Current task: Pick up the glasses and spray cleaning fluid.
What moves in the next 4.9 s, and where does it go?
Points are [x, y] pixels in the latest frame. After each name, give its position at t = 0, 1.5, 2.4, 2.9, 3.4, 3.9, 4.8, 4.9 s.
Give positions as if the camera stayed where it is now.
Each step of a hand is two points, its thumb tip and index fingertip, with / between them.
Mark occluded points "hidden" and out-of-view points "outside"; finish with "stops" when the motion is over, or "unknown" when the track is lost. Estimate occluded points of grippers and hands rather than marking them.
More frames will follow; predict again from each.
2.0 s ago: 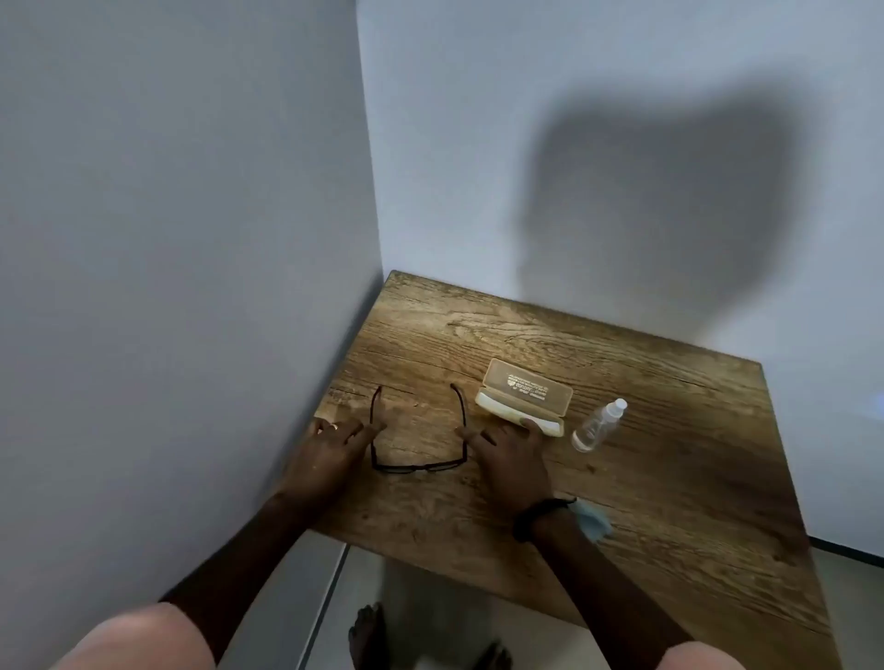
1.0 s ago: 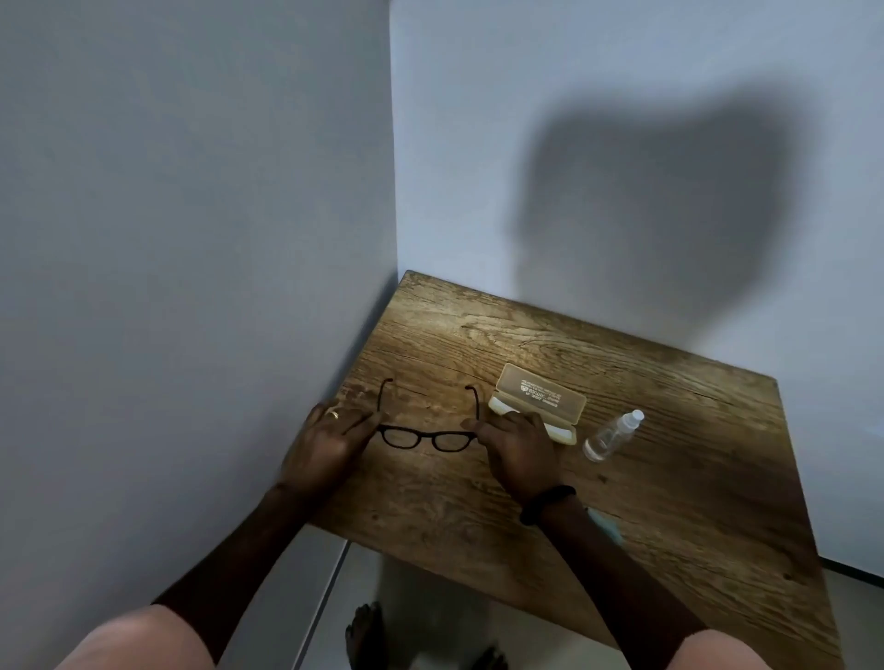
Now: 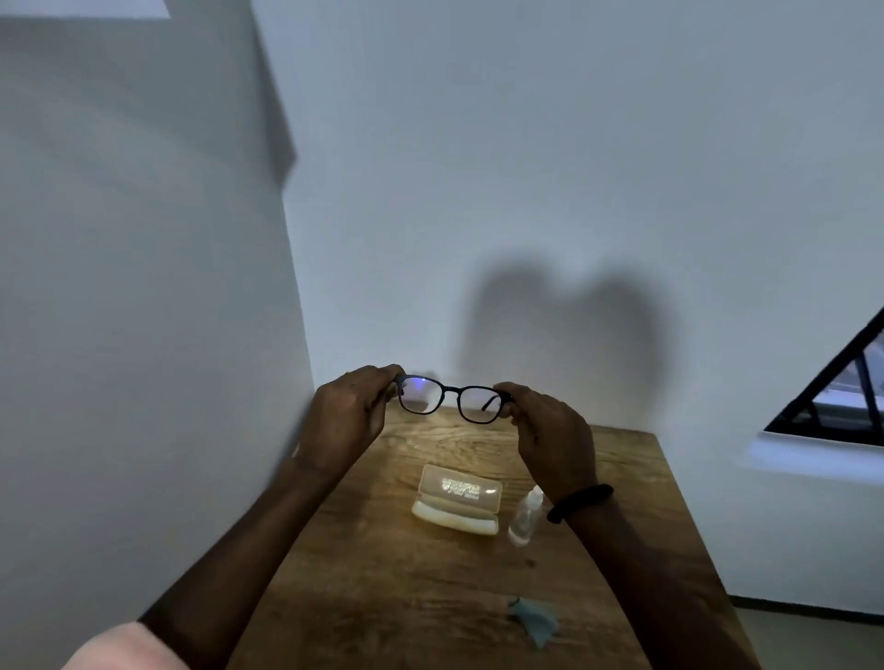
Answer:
black-framed glasses: [452, 391] [531, 350] [498, 364] [495, 355] [483, 343] [485, 351] [475, 354] [478, 354]
small clear spray bottle: [526, 517] [526, 517] [531, 508] [548, 457] [571, 424] [483, 431] [562, 459] [566, 458]
left hand: [383, 383]/[400, 383] [461, 337]/[474, 342] [420, 351]/[439, 353] [417, 350]/[435, 353] [412, 344]/[422, 344] [409, 353]/[421, 347] [394, 354]/[410, 349] [398, 355]/[413, 352]
right hand: [526, 410]/[501, 384] [513, 537]/[547, 481] [527, 506]/[542, 469] [543, 459]/[578, 408] [540, 401]/[583, 348] [449, 424]/[460, 369] [523, 446]/[551, 384] [526, 445]/[558, 388]

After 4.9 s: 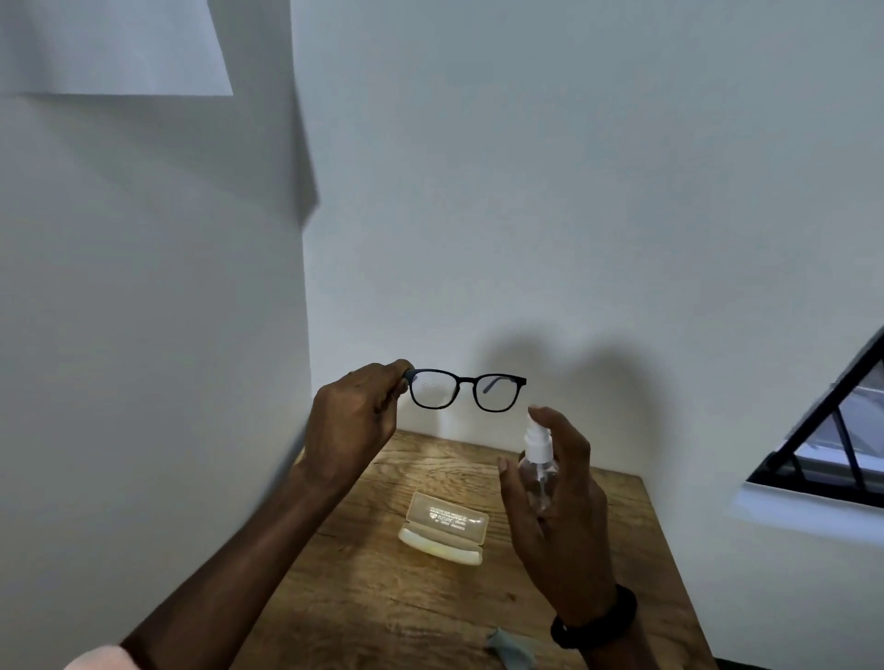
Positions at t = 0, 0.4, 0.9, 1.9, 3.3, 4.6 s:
black-framed glasses: [467, 380] [472, 387] [483, 400] [527, 394] [516, 348] [519, 364]
small clear spray bottle: [537, 474] [544, 485] [543, 466] [582, 418] [571, 449] [510, 444]
left hand: [395, 377]/[409, 375] [399, 381]/[415, 381] [407, 395]/[421, 389] [460, 436]/[470, 434] [449, 353]/[454, 349] [451, 367]/[456, 350]
right hand: [502, 460]/[531, 409] [509, 466]/[539, 416] [498, 454]/[532, 400] [540, 397]/[546, 397] [534, 433]/[586, 381] [476, 427]/[499, 383]

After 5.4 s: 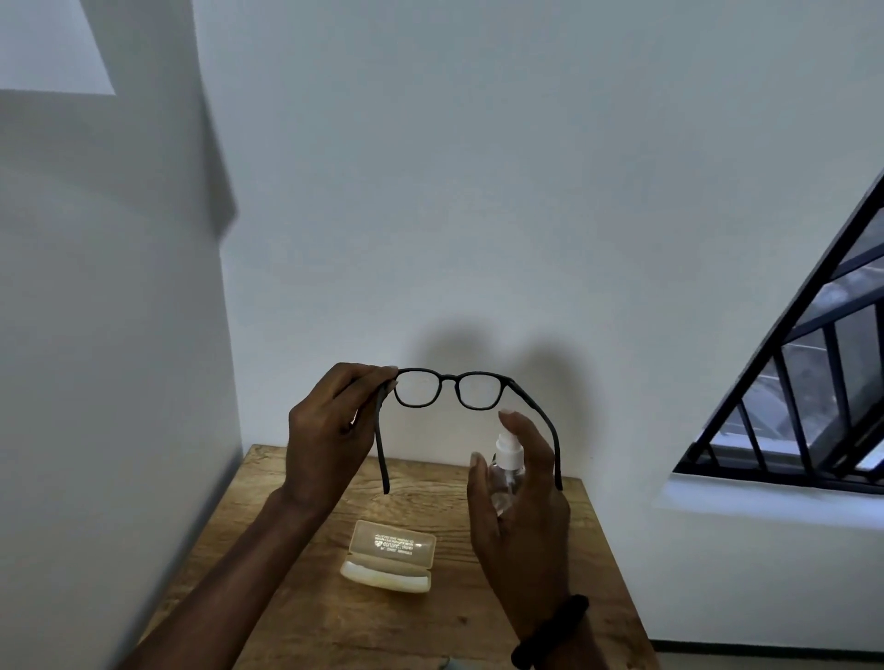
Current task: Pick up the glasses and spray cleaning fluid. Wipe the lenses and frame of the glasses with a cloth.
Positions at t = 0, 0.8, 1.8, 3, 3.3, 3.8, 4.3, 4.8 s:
black-framed glasses: [449, 378] [439, 396] [431, 463] [436, 470] [433, 468] [430, 451] [443, 434] [472, 380]
small clear spray bottle: [506, 481] [501, 504] [469, 556] [468, 579] stops
light blue cleaning cloth: [457, 665] [457, 665] [457, 665] [456, 668] [455, 622] [453, 549] [451, 480] [445, 402]
left hand: [378, 385]/[384, 368] [379, 401]/[381, 387] [376, 461]/[381, 450] [380, 468]/[384, 457] [375, 470]/[379, 457] [367, 454]/[374, 439] [378, 441]/[384, 425] [394, 396]/[403, 377]
right hand: [469, 459]/[502, 413] [482, 489]/[498, 462] [460, 560]/[468, 549] outside/[460, 658] [471, 623]/[454, 617] [461, 561]/[469, 526] [459, 475]/[460, 460] [438, 399]/[438, 386]

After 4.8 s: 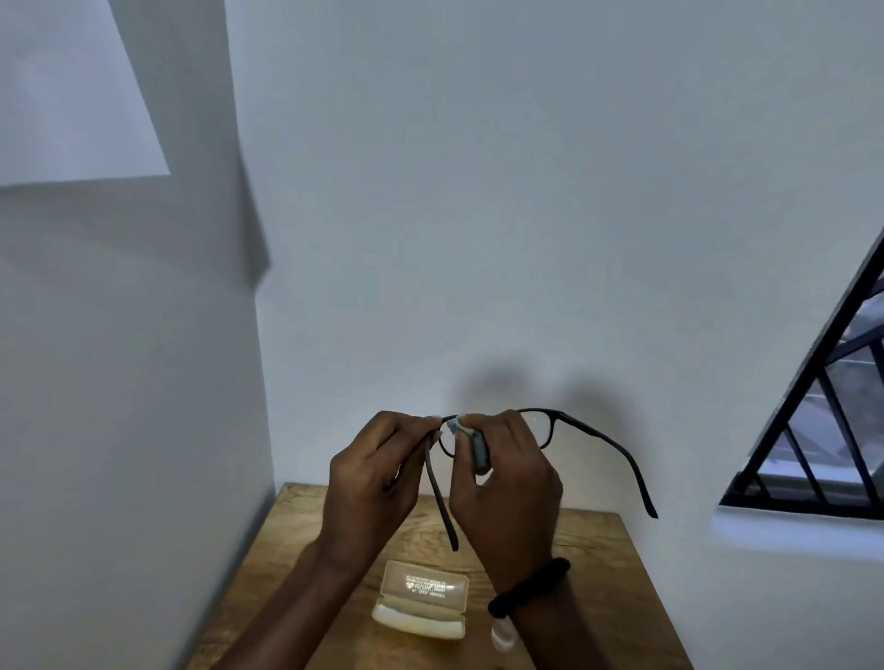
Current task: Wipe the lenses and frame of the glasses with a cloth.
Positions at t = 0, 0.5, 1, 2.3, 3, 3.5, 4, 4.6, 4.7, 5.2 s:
black-framed glasses: [497, 417] [489, 418] [486, 425] [480, 434] [479, 431] [467, 449] [463, 451] [446, 457] [445, 457] [452, 455]
light blue cleaning cloth: [471, 442] [456, 452] [474, 446] [468, 451] [517, 445] [500, 473] [515, 463] [495, 483] [499, 481] [484, 470]
left hand: [421, 436]/[429, 416] [413, 432]/[422, 413] [411, 441]/[422, 423] [406, 451]/[416, 433] [402, 451]/[415, 435] [392, 446]/[405, 439] [383, 453]/[400, 441] [370, 454]/[388, 445] [367, 456]/[387, 445] [379, 455]/[393, 450]
right hand: [464, 438]/[463, 425] [446, 450]/[442, 444] [469, 441]/[470, 438] [464, 449]/[462, 438] [515, 435]/[510, 419] [494, 472]/[490, 458] [508, 457]/[507, 444] [484, 487]/[486, 474] [490, 482]/[490, 470] [471, 464]/[471, 454]

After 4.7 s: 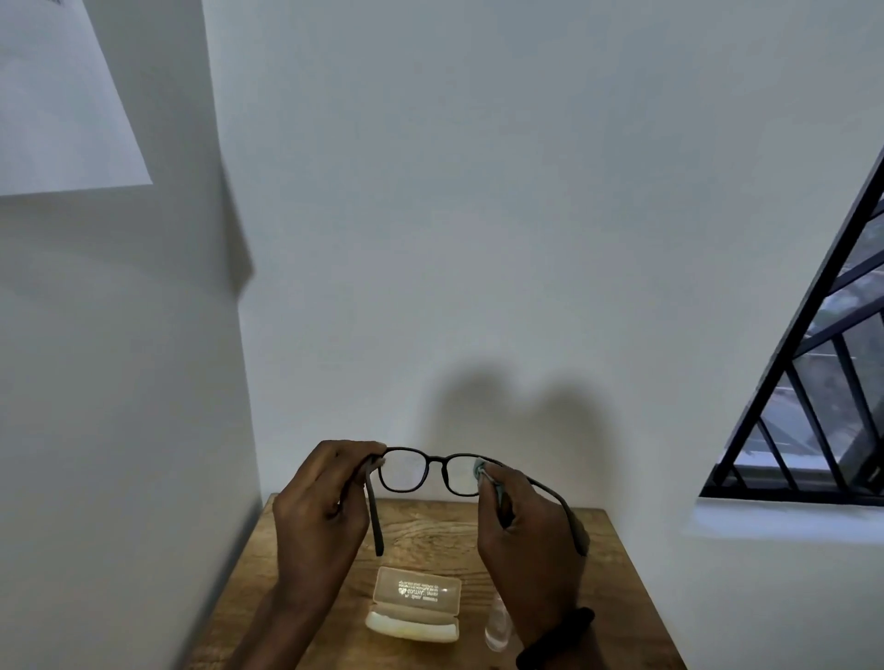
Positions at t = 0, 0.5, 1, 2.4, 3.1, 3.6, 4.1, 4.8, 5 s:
black-framed glasses: [437, 460] [444, 457] [443, 466] [462, 439] [455, 445] [452, 444] [436, 447] [448, 458] [442, 455]
light blue cleaning cloth: [490, 481] [476, 470] [463, 486] [432, 482] [452, 470] [489, 456] [536, 451] [440, 492] [452, 478]
left hand: [359, 461]/[379, 450] [371, 460]/[385, 455] [376, 473]/[391, 458] [423, 500]/[425, 499] [424, 487]/[427, 477] [421, 488]/[422, 473] [406, 485]/[409, 472] [418, 502]/[419, 495] [413, 499]/[414, 487]
right hand: [482, 483]/[481, 471] [462, 465]/[462, 456] [447, 471]/[443, 466] [422, 484]/[425, 476] [448, 466]/[442, 454] [491, 458]/[484, 450] [535, 461]/[523, 448] [427, 490]/[424, 490] [441, 473]/[439, 475]

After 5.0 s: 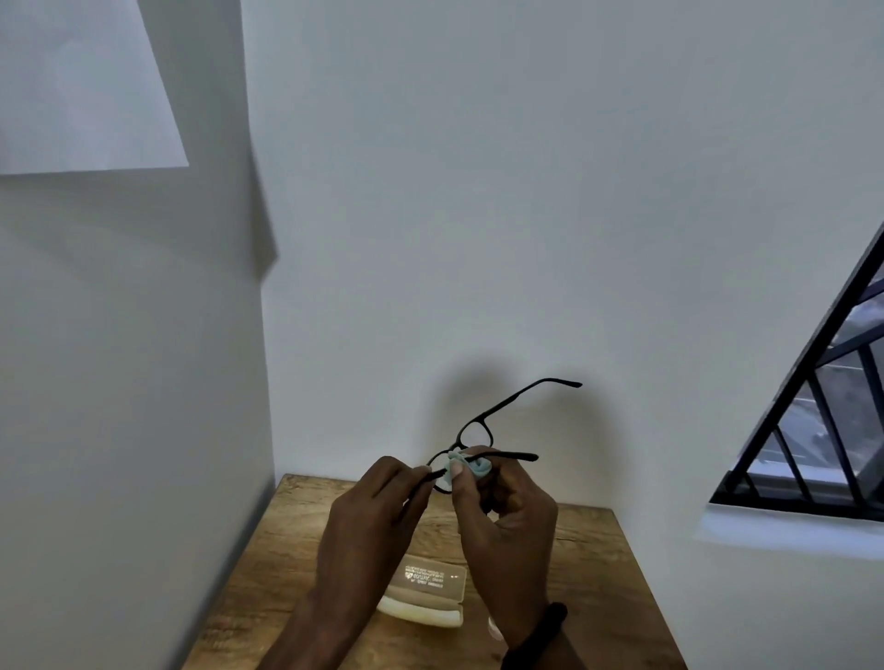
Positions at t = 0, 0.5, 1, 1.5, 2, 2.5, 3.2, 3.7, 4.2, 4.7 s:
black-framed glasses: [457, 443] [456, 443] [452, 446] [471, 462] [448, 519] [447, 491] [447, 461] [448, 467] [463, 462] [450, 472]
light blue cleaning cloth: [468, 466] [496, 459] [463, 476] [480, 484] [516, 511] [528, 470] [462, 456] [464, 472] [483, 480] [523, 460]
left hand: [427, 484]/[428, 474] [426, 483]/[428, 470] [431, 481]/[431, 474] [443, 500]/[447, 485] [418, 466]/[425, 477] [391, 465]/[397, 466] [437, 474]/[442, 462] [435, 484]/[442, 471] [457, 481]/[454, 482] [436, 476]/[435, 471]
right hand: [458, 460]/[456, 461] [491, 454]/[487, 451] [456, 478]/[455, 469] [463, 482]/[458, 487] [505, 513]/[492, 515] [516, 467]/[509, 474] [454, 473]/[450, 439] [464, 482]/[454, 458] [468, 480]/[467, 473] [508, 458]/[499, 465]

